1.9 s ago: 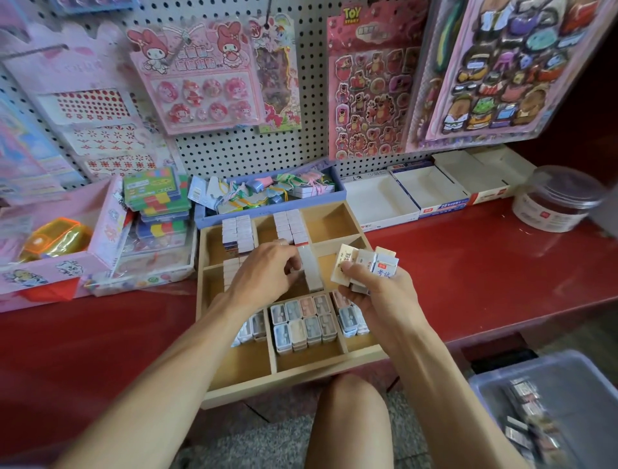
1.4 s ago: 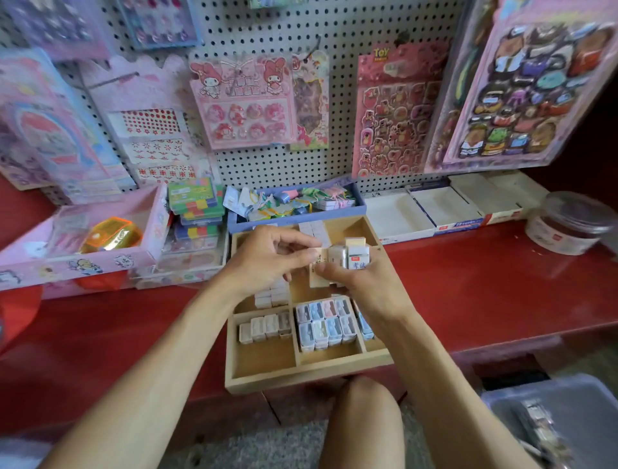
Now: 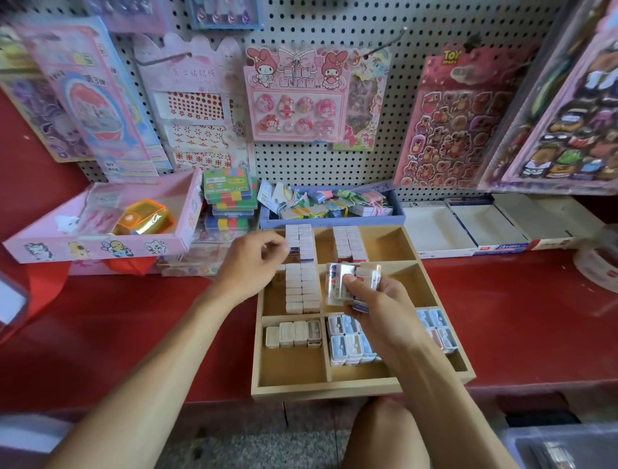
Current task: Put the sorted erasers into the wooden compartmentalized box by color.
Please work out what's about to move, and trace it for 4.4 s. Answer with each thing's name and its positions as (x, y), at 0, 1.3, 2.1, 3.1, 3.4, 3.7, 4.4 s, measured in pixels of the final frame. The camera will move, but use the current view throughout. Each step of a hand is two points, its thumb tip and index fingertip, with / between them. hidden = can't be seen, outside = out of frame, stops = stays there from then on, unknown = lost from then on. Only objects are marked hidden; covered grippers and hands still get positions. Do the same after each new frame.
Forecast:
bunch of assorted erasers: (352, 284) (374, 267) (412, 279) (408, 286) hidden hidden hidden
blue and white eraser: (337, 283) (294, 248) hidden hidden hidden hidden hidden
small white eraser: hidden (360, 264) (356, 267) (357, 293) stops
blue and white eraser: hidden hidden hidden (398, 281) (347, 256) (286, 240) (293, 252)
cream-sleeved eraser: hidden hidden hidden (420, 289) (417, 265) (394, 257) (359, 266)
left hand: (285, 248)/(290, 247) (293, 256)/(296, 247) (351, 271)/(360, 261) (380, 262)/(381, 267) (342, 257)/(348, 244) (284, 237)/(285, 234) (291, 258)/(294, 252)
right hand: (345, 277)/(335, 277) (364, 260)/(356, 262) (394, 280)/(396, 275) (402, 290)/(394, 295) (409, 265)/(394, 264) (389, 253)/(377, 271) (362, 266)/(371, 269)

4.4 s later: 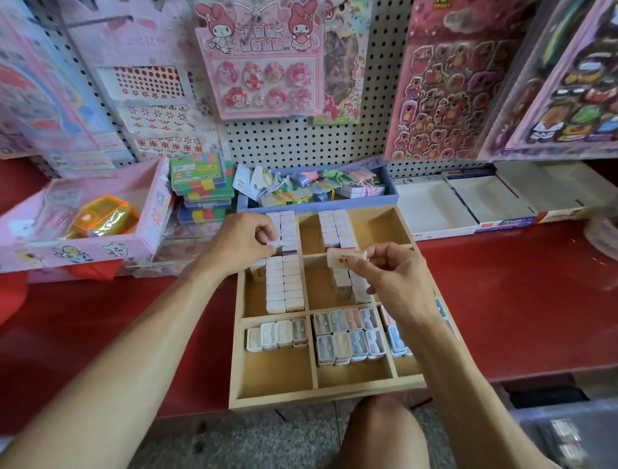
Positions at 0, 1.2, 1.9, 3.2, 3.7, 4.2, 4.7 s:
cream-sleeved eraser: (345, 258) (251, 267) (254, 267) hidden hidden hidden hidden
bunch of assorted erasers: hidden hidden hidden outside outside (585, 464) (586, 459)
left hand: (272, 251)/(275, 244) (252, 273)/(256, 265) (257, 267)/(260, 251) outside (568, 464)/(550, 448) (571, 467)/(543, 453) (573, 467)/(542, 452)
right hand: (348, 258)/(358, 261) (389, 273)/(384, 263) (412, 270)/(403, 262) outside outside (576, 445)/(566, 465) (564, 439)/(565, 450)

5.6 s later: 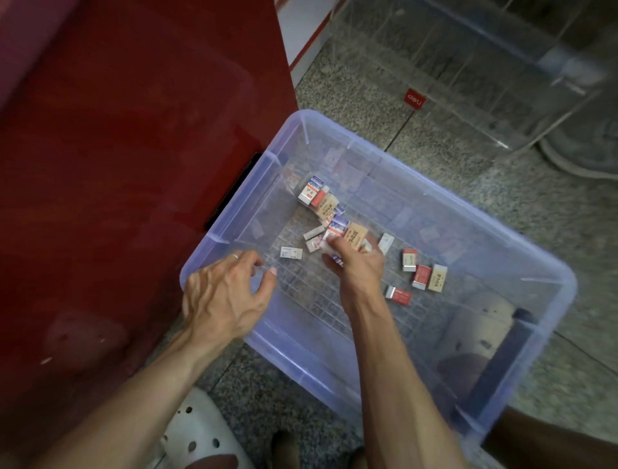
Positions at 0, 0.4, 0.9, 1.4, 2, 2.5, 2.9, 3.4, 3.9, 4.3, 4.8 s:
bunch of assorted erasers: (346, 236) (345, 280) hidden hidden hidden hidden hidden hidden hidden hidden hidden
blue and white eraser: (336, 227) (326, 255) outside hidden hidden hidden hidden hidden hidden outside outside
cream-sleeved eraser: (354, 235) (361, 270) hidden hidden hidden hidden hidden hidden hidden hidden hidden
left hand: (273, 268)/(261, 264) (239, 268)/(245, 268) unknown
right hand: (328, 238)/(336, 232) (305, 279)/(328, 258) unknown

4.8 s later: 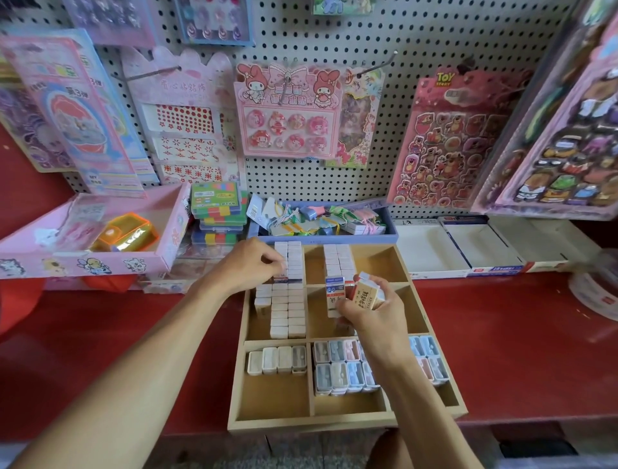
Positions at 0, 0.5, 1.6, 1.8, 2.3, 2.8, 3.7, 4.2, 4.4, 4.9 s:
bunch of assorted erasers: (354, 293) (347, 288) (354, 289) (353, 293) (363, 300) (411, 316) (415, 323) (406, 317) (409, 313) (413, 301)
blue and white eraser: (335, 295) (327, 290) (267, 244) (266, 244) (268, 252) stops
red-sleeved eraser: hidden hidden (344, 284) (343, 287) (348, 293) (325, 270) (335, 278) hidden hidden hidden
red-sleeved eraser: hidden hidden hidden hidden hidden (400, 308) (401, 317) (390, 314) (391, 308) (366, 292)
cream-sleeved eraser: (364, 295) (357, 289) (366, 289) (367, 293) (375, 301) (423, 315) (427, 323) (415, 318) (410, 314) (414, 301)
left hand: (285, 265)/(289, 267) (286, 253)/(287, 264) (263, 248)/(271, 244) (264, 247)/(269, 237) (341, 301)/(348, 285) (326, 270)/(332, 262) (334, 264)/(339, 266) (388, 278)/(383, 282) (396, 310)/(397, 299) (369, 284)/(379, 275)
right hand: (334, 304)/(349, 280) (327, 299)/(342, 274) (327, 296)/(334, 282) (327, 303)/(333, 290) (327, 315)/(332, 298) (384, 310)/(382, 301) (390, 314)/(392, 313) (381, 318)/(391, 305) (376, 315)/(386, 301) (378, 294)/(380, 292)

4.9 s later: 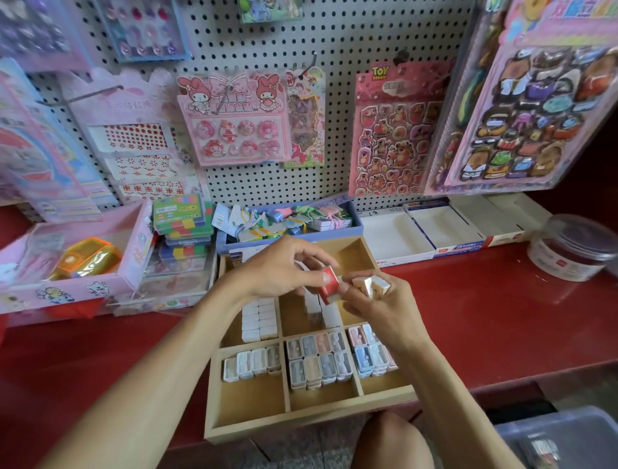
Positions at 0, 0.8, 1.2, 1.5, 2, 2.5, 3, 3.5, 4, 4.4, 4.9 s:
red-sleeved eraser: (328, 284) (287, 253) (289, 255) (290, 254) (288, 255) (286, 256) stops
cream-sleeved eraser: (372, 287) (386, 292) (376, 296) (377, 297) (370, 296) (302, 288) (235, 312) (233, 311) (235, 318) hidden hidden
left hand: (329, 276)/(337, 267) (283, 252)/(289, 242) (285, 252)/(290, 249) (283, 252)/(288, 252) (310, 237)/(309, 242) (289, 280)/(302, 267) (230, 304)/(243, 281) (235, 317)/(238, 294) (235, 326)/(238, 326) (231, 300)/(238, 290) (455, 383)/(470, 388)
right hand: (338, 285)/(340, 282) (375, 266)/(376, 289) (385, 266)/(367, 279) (387, 274)/(366, 283) (382, 273)/(359, 286) (310, 293)/(310, 276) (289, 304)/(283, 305) (347, 302)/(339, 305) (364, 296)/(350, 307) (396, 299)/(381, 304) (598, 397)/(585, 399)

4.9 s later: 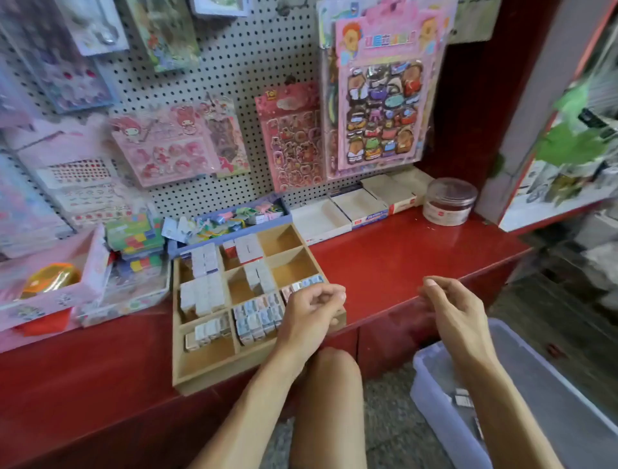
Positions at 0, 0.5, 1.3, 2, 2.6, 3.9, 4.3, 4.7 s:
bunch of assorted erasers: hidden (478, 373) (478, 373) (473, 367) (476, 366) (502, 368) (447, 345) (375, 298)
small white eraser: hidden hidden hidden hidden hidden (484, 353) (425, 336) (353, 294)
left hand: (341, 293)/(349, 293) (479, 366)/(487, 371) (467, 377)/(451, 380) (463, 377)/(450, 381) (465, 377)/(450, 382) (441, 345)/(450, 345) (409, 324)/(412, 322) (356, 289)/(360, 282)
right hand: (427, 281)/(419, 283) (599, 419)/(596, 416) (478, 382)/(486, 389) (469, 356)/(466, 367) (466, 358)/(470, 362) (506, 374)/(483, 353) (450, 360)/(429, 331) (371, 311)/(353, 292)

